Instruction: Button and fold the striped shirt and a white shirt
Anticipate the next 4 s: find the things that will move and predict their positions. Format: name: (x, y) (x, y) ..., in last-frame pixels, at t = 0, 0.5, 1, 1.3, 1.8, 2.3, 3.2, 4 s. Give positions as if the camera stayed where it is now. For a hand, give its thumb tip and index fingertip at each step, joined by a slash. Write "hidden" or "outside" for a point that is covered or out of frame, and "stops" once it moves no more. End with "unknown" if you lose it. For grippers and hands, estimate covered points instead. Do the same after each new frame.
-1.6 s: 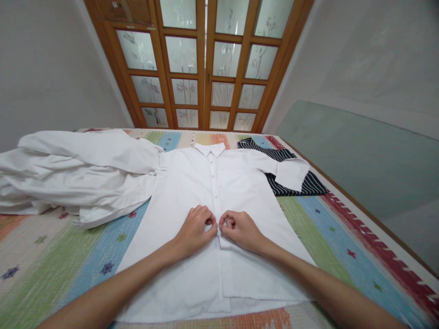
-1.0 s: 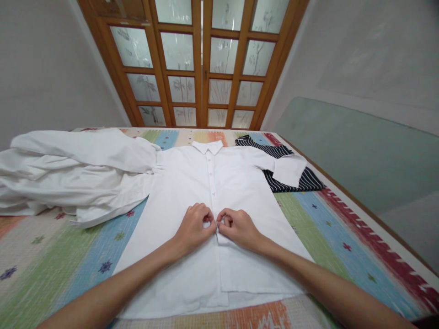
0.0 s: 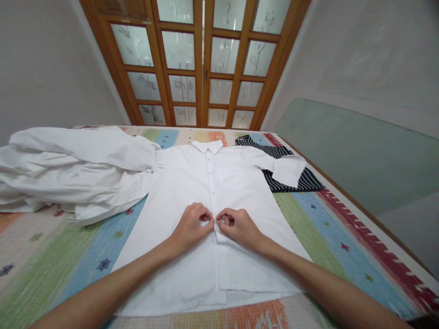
left hand: (211, 221)/(211, 223) (212, 220)/(211, 223) (211, 218)/(211, 219) (210, 218)/(214, 218) (209, 217)/(219, 210) (211, 221)/(219, 209) (195, 234)/(199, 212) (189, 233)/(191, 209)
right hand: (219, 223)/(216, 223) (219, 223)/(217, 224) (220, 220)/(216, 221) (218, 223)/(214, 223) (214, 272)/(222, 257) (217, 290)/(229, 277) (209, 306)/(212, 291) (214, 293)/(211, 287)

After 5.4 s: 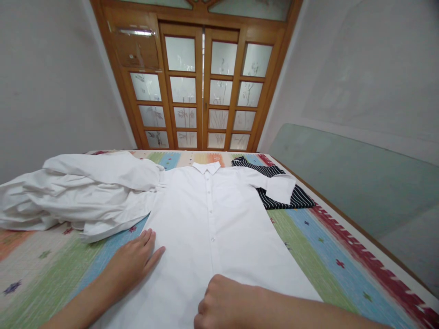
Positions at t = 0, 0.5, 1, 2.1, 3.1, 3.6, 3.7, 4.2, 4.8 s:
left hand: (162, 250)/(160, 238) (189, 232)/(189, 217) (192, 280)/(200, 244) unknown
right hand: outside/(211, 326) (198, 213)/(197, 204) (193, 218)/(191, 203) (170, 218)/(174, 198) (171, 218)/(175, 209) (191, 188)/(190, 183) (196, 184)/(195, 171) (232, 174)/(228, 172) (242, 182)/(247, 171)

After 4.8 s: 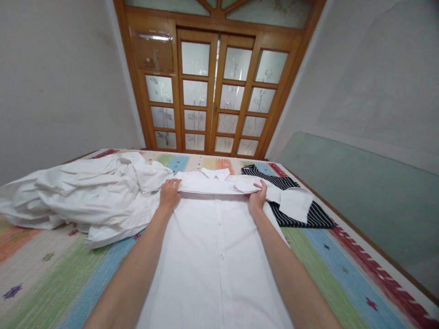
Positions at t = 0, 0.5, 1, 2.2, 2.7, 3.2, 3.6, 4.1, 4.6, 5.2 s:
left hand: (174, 191)/(182, 182) (164, 193)/(169, 186) (169, 189)/(170, 180) (173, 178)/(172, 175) (178, 179)/(172, 175) (183, 185)/(186, 184) (192, 192)/(189, 186) (203, 200)/(201, 193) (215, 206)/(215, 197) (218, 209)/(221, 201)
right hand: (253, 192)/(259, 181) (255, 187)/(254, 190) (252, 191)/(257, 184) (256, 193)/(257, 187) (256, 193)/(256, 186) (246, 192)/(241, 184) (235, 195)/(236, 189) (234, 195)/(237, 188) (255, 196)/(253, 190) (294, 203)/(305, 198)

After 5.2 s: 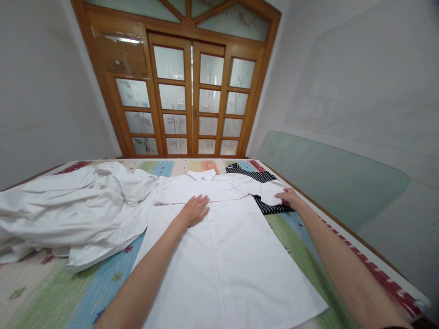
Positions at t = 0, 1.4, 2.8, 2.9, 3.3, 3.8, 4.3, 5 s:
left hand: (208, 209)/(210, 201) (172, 175)/(170, 175) (170, 177)/(166, 172) (170, 178)/(167, 173) (168, 189)/(163, 181) (165, 195)/(163, 185) (166, 197)/(167, 188) (164, 196)/(167, 188)
right hand: (273, 194)/(281, 188) (225, 193)/(224, 182) (240, 189)/(237, 188) (243, 186)/(240, 186) (248, 189)/(244, 184) (250, 193)/(247, 194) (250, 194)/(248, 193) (243, 181)/(239, 182)

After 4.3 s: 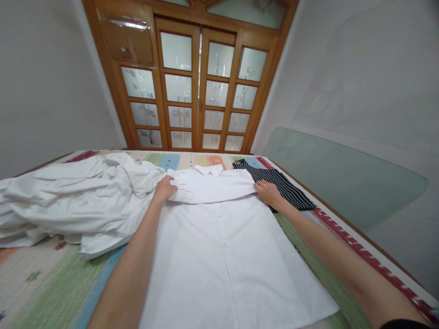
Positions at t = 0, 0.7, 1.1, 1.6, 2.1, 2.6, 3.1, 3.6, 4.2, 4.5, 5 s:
left hand: (174, 189)/(174, 181) (172, 188)/(174, 180) (171, 186)/(175, 179) (170, 184)/(172, 176) (170, 184)/(175, 179) (187, 189)/(191, 186) (191, 191)/(192, 187) (194, 193)/(197, 188) (183, 193)/(183, 183) (178, 194)/(177, 184) (175, 195)/(173, 187)
right hand: (258, 190)/(256, 189) (252, 177)/(247, 178) (240, 173)/(239, 172) (245, 171)/(243, 170) (234, 177)/(232, 176) (224, 186)/(227, 180) (238, 197)/(239, 189) (256, 192)/(251, 187) (256, 190)/(251, 185) (257, 189)/(254, 185) (257, 185)/(253, 184)

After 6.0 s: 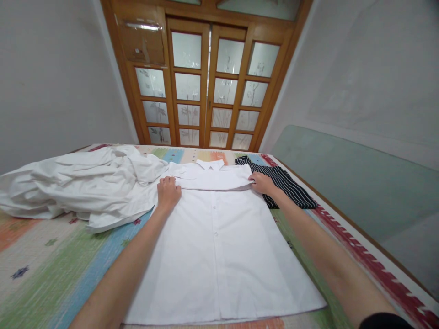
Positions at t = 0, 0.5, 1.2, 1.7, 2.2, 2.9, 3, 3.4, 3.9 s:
left hand: (176, 186)/(175, 181) (175, 186)/(174, 180) (176, 186)/(175, 182) (175, 186)/(175, 183) (175, 186)/(175, 184) (172, 234)/(176, 214) (165, 247)/(172, 222) (154, 251)/(157, 228) (148, 224)/(140, 218)
right hand: (253, 184)/(248, 182) (254, 182)/(251, 181) (250, 182)/(249, 183) (253, 182)/(249, 180) (246, 198)/(252, 196) (248, 233)/(243, 212) (249, 238)/(245, 215) (254, 268)/(243, 236) (271, 226)/(270, 211)

